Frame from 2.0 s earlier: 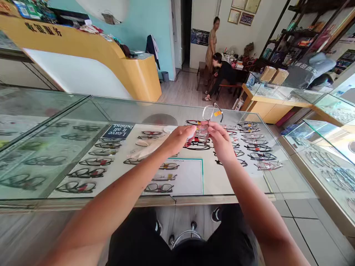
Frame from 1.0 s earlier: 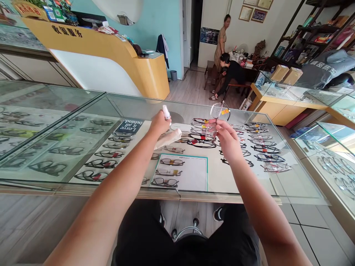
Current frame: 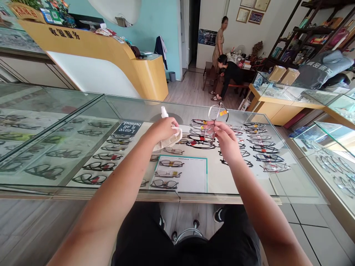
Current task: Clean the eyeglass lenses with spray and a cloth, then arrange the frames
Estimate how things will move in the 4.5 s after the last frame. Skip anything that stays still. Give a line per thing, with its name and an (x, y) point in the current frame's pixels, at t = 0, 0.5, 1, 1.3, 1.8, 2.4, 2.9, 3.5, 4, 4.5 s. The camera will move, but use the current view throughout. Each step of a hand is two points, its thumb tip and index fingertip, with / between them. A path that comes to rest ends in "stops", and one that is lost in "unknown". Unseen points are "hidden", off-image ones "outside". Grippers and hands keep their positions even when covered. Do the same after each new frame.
clear-framed eyeglasses with orange tag: (215, 120) (215, 122) (211, 123) (209, 124) (209, 125) (206, 129) stops
white cleaning cloth: (171, 138) (184, 125) (181, 130) (184, 131) (187, 139) (192, 127) (198, 123) stops
left hand: (180, 132)/(176, 129) (178, 116)/(173, 106) (187, 114)/(176, 109) (190, 117)/(184, 116) (199, 126)/(191, 127) (194, 114)/(184, 118) (200, 121)/(192, 123) (203, 123)/(195, 121) (202, 120)/(198, 123) (204, 124)/(201, 127)
right hand: (214, 127)/(209, 126) (214, 127)/(209, 126) (210, 130)/(206, 130) (210, 131)/(205, 131) (213, 133)/(207, 132) (204, 134)/(200, 136) (203, 131)/(199, 137) (201, 135)/(197, 141) stops

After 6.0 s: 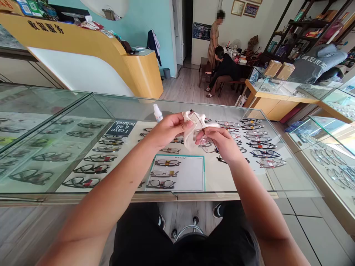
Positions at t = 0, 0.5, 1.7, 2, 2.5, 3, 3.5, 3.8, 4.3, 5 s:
clear-framed eyeglasses with orange tag: (201, 129) (201, 130) (200, 131) (200, 131) (200, 132) (200, 132) (203, 124) (203, 124) (214, 116) (219, 114)
white cleaning cloth: (191, 127) (188, 130) (189, 131) (189, 130) (188, 135) (190, 126) (188, 125) (190, 129) (197, 139) (198, 136)
left hand: (196, 124)/(195, 124) (198, 126)/(194, 122) (197, 128)/(196, 120) (199, 132)/(193, 123) (195, 120)/(185, 128) (200, 131)/(194, 126) (188, 114)/(192, 111) (197, 120)/(191, 114) (203, 131)/(198, 126) (200, 126)/(195, 125)
right hand: (204, 131)/(197, 139) (202, 131)/(195, 141) (200, 133)/(199, 144) (199, 134)/(195, 145) (198, 134)/(195, 146) (198, 135)/(196, 146) (206, 128)/(205, 138) (205, 129)/(203, 138) (204, 128)/(208, 127) (210, 126)/(214, 126)

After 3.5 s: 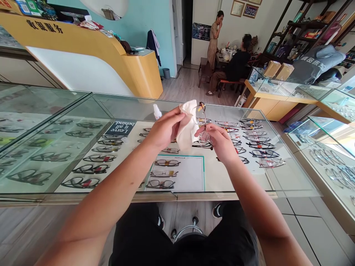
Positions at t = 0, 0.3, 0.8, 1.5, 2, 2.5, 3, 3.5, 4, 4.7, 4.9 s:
clear-framed eyeglasses with orange tag: (202, 124) (203, 124) (213, 116) (218, 114) (223, 114) (221, 113) (220, 114) (226, 112) (206, 127) stops
white cleaning cloth: (187, 126) (189, 129) (197, 139) (198, 136) (196, 134) (197, 143) (198, 143) (206, 141) (191, 124) (190, 123) (189, 120)
left hand: (188, 114)/(192, 111) (196, 120)/(191, 115) (203, 131)/(197, 126) (200, 127)/(194, 126) (195, 123)/(190, 122) (202, 128)/(196, 126) (202, 128)/(197, 126) (208, 138)/(201, 140) (192, 118)/(185, 120) (193, 116)/(187, 118) (195, 122)/(187, 122)
right hand: (206, 128)/(205, 138) (204, 129)/(203, 138) (204, 128)/(208, 127) (209, 126)/(214, 126) (213, 124)/(217, 124) (210, 127)/(216, 125) (211, 127)/(215, 127) (215, 123)/(220, 123) (207, 126)/(198, 136) (206, 128)/(198, 136) (204, 129)/(197, 138)

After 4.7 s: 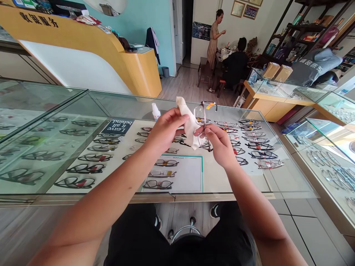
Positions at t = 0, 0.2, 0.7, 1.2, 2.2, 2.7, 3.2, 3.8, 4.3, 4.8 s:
clear-framed eyeglasses with orange tag: (204, 126) (203, 126) (201, 130) (198, 131) (206, 122) (207, 122) (204, 122) (211, 120) stops
white cleaning cloth: (189, 123) (189, 120) (192, 124) (193, 124) (193, 138) (200, 137) (197, 141) (198, 136) stops
left hand: (192, 116)/(186, 118) (194, 122)/(187, 122) (196, 120)/(188, 121) (198, 121)/(193, 133) (201, 126)/(201, 138) (212, 140)/(204, 141) (204, 130)/(205, 133) (209, 136)/(210, 135) (209, 137)/(207, 135) (208, 139)/(210, 135)
right hand: (206, 128)/(197, 137) (204, 129)/(196, 138) (200, 132)/(194, 142) (197, 133)/(192, 146) (207, 126)/(196, 128) (207, 125)/(199, 132) (203, 127)/(196, 130) (213, 123)/(204, 127) (209, 124)/(200, 127) (212, 122)/(204, 125)

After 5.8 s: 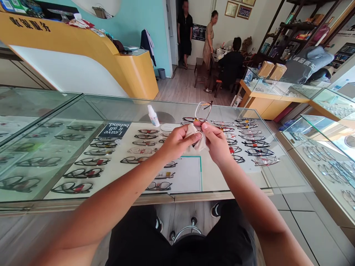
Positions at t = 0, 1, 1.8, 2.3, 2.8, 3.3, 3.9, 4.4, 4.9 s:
clear-framed eyeglasses with orange tag: (202, 121) (203, 123) (203, 122) (203, 122) (228, 111) (209, 124) (201, 123) (210, 35) (200, 54)
white cleaning cloth: (196, 137) (194, 138) (196, 138) (196, 138) (172, 129) hidden hidden (163, 139) (163, 139)
left hand: (204, 136)/(200, 135) (199, 133)/(201, 135) (202, 141)/(203, 136) (202, 131)/(205, 133) (175, 109)/(161, 126) (196, 133)/(187, 100) (193, 127)/(177, 105) (197, 58)/outside (192, 71)/(152, 19)
right hand: (203, 124)/(195, 128) (205, 123)/(198, 127) (206, 123)/(198, 126) (206, 123)/(199, 128) (234, 111)/(224, 116) (213, 126)/(211, 137) (213, 126)/(215, 114) (228, 67)/(265, 31) (218, 76)/(240, 48)

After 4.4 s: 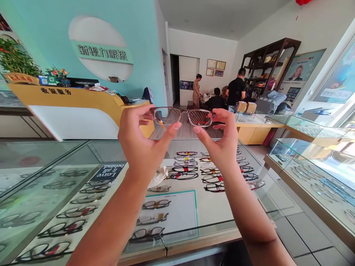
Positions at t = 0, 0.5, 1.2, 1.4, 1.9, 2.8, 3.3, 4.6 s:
left hand: (179, 125)/(155, 106) (179, 128)/(157, 110) (181, 127)/(164, 112) (180, 127)/(164, 112) (183, 130)/(162, 116) (183, 131)/(162, 116) (185, 131)/(163, 116) (178, 127)/(158, 110)
right hand: (195, 127)/(211, 111) (194, 128)/(203, 115) (194, 127)/(205, 115) (194, 127)/(205, 117) (196, 129)/(207, 116) (195, 130)/(204, 121) (196, 130)/(205, 121) (199, 129)/(203, 113)

